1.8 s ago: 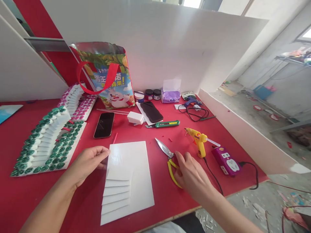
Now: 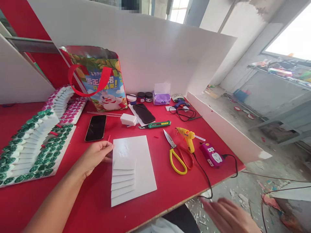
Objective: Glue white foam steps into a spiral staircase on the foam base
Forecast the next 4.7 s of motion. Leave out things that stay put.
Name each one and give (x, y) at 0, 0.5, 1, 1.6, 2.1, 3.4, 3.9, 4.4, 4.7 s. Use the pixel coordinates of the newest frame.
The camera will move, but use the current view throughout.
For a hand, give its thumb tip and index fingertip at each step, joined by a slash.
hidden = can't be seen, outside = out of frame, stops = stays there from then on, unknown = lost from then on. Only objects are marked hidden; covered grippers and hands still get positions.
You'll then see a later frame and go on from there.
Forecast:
yellow and red handled scissors: (175, 152) (173, 152) (205, 114) (184, 117) stops
yellow hot glue gun: (188, 136) (188, 136) (188, 136) (188, 136) (188, 136) (188, 136) (184, 131) (166, 121) (166, 122)
white foam base with steps: (133, 167) (137, 162) stops
left hand: (121, 146)/(114, 149) (124, 144)/(117, 148) (125, 144)/(116, 147) (124, 142)/(118, 147) (122, 143)/(117, 148) (116, 147)/(122, 140) (118, 147)/(126, 141) (120, 124)/(124, 116) (128, 121)/(133, 114)
right hand: (208, 202)/(192, 187) (182, 161)/(179, 158) (208, 123)/(209, 124) (186, 121)/(189, 122) (208, 107)/(205, 106) (189, 149)/(193, 143) (174, 134)/(174, 135) (160, 124)/(157, 129) (159, 124)/(157, 130)

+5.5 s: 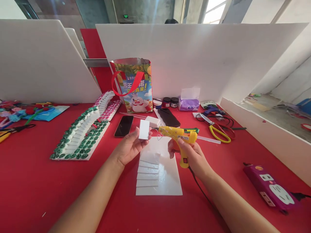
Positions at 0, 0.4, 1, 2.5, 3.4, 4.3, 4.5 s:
yellow hot glue gun: (182, 136) (178, 139) (180, 138) (177, 142) (170, 146) (181, 141) (181, 141)
small white foam step: (144, 129) (149, 135) (152, 139) (150, 137) (142, 131) (151, 139) (151, 139)
left hand: (142, 128)/(146, 129) (147, 134)/(151, 137) (150, 138)/(154, 138) (148, 137)/(152, 135) (141, 131)/(147, 128) (147, 140)/(154, 136) (148, 140)/(154, 137)
right hand: (178, 138)/(172, 149) (174, 140)/(170, 154) (175, 140)/(173, 156) (171, 144)/(172, 159) (165, 150)/(172, 166) (175, 144)/(177, 158) (175, 144)/(176, 158)

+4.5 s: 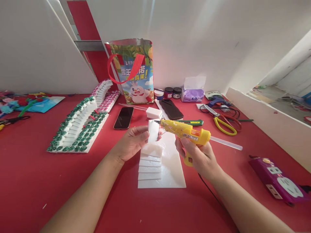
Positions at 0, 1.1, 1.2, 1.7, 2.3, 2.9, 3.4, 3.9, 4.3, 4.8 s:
yellow hot glue gun: (189, 133) (181, 138) (179, 138) (175, 140) (211, 129) (218, 141) stops
small white foam step: (154, 131) (149, 126) (148, 125) (144, 123) (138, 120) (153, 128) (159, 142) (156, 144) (153, 145) (153, 146)
left hand: (151, 132)/(156, 128) (146, 127)/(150, 123) (144, 126)/(150, 121) (143, 123)/(149, 119) (135, 120)/(141, 115) (152, 138)/(154, 128) (156, 144)/(163, 145) (145, 135)/(143, 143) (146, 134)/(143, 146) (148, 139)/(141, 147)
right hand: (181, 136)/(182, 150) (174, 142)/(181, 156) (173, 143)/(180, 157) (170, 145)/(177, 158) (203, 129)/(197, 138) (212, 153)/(224, 161) (163, 151)/(162, 139) (165, 151)/(165, 144) (162, 152)/(162, 145) (161, 153)/(162, 145)

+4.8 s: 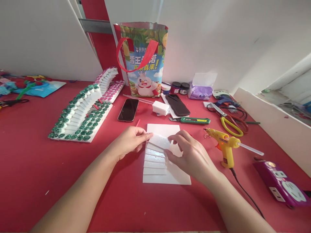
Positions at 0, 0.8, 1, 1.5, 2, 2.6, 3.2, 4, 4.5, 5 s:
left hand: (155, 134)/(147, 142) (158, 136)/(149, 140) (156, 136)/(148, 140) (154, 135)/(147, 140) (158, 139)/(148, 142) (158, 139)/(148, 142) (158, 138)/(148, 142) (156, 138)/(147, 142) (156, 138)/(147, 142) (130, 117)/(130, 119)
right hand: (168, 149)/(168, 141) (168, 149)/(168, 141) (168, 149)/(167, 141) (169, 143)/(175, 151) (162, 146)/(173, 150) (162, 146)/(173, 149) (162, 146)/(173, 149) (162, 143)/(174, 150) (163, 142)/(174, 149) (173, 133)/(177, 146)

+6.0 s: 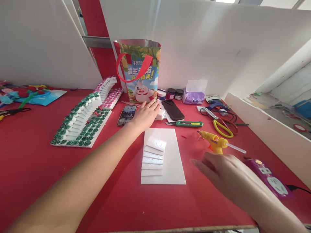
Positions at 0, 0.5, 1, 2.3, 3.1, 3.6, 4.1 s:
yellow hot glue gun: (216, 142) (216, 142) hidden (188, 128) (186, 130) (183, 131) (180, 134)
white foam step with dark mark: hidden (159, 111) (147, 116) (156, 128) (155, 127) (154, 125) (152, 123)
left hand: (152, 113)/(162, 105) (155, 111)/(159, 114) (148, 113)/(153, 115) (154, 126)/(158, 131) (154, 125)/(159, 128) (153, 123)/(158, 126) (150, 121)/(153, 124)
right hand: (194, 159)/(216, 174) (212, 155)/(227, 162) unknown

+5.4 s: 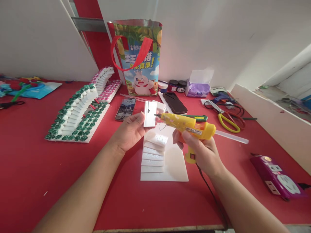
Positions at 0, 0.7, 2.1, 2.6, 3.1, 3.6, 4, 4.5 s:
yellow hot glue gun: (191, 126) (195, 125) (185, 129) (181, 130) (182, 130) (225, 135) (220, 138) (223, 134)
white foam step with dark mark: (150, 114) (156, 122) (152, 116) (149, 114) (142, 109) (141, 108) (152, 116) (161, 131)
left hand: (146, 112)/(151, 113) (154, 121)/(159, 122) (148, 115)/(150, 119) (147, 113)/(153, 112) (139, 106)/(145, 104) (138, 107)/(143, 106) (150, 118)/(154, 111) (164, 135)/(171, 123)
right hand: (181, 131)/(178, 142) (185, 128)/(185, 143) (175, 134)/(180, 150) (173, 135)/(180, 150) (174, 135)/(175, 147) (215, 137)/(217, 147) (210, 139)/(224, 153) (192, 152)/(192, 137)

